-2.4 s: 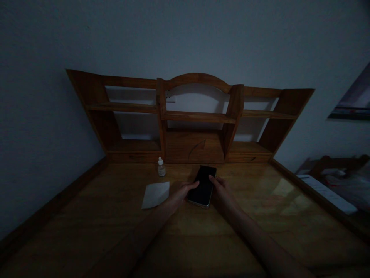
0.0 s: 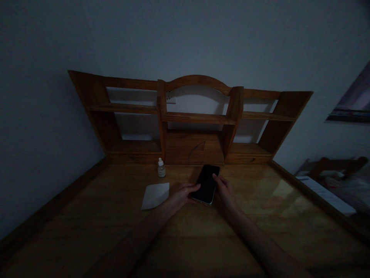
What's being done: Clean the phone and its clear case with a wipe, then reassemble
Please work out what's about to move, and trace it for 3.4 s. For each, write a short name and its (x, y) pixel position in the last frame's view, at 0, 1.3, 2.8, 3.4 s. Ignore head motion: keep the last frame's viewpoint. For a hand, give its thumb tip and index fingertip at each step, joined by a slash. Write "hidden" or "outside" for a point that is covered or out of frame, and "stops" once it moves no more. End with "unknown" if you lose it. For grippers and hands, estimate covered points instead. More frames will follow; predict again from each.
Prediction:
left hand: (201, 185)/(204, 188) (204, 184)/(205, 193) (207, 190)/(205, 187) (206, 189)/(205, 187)

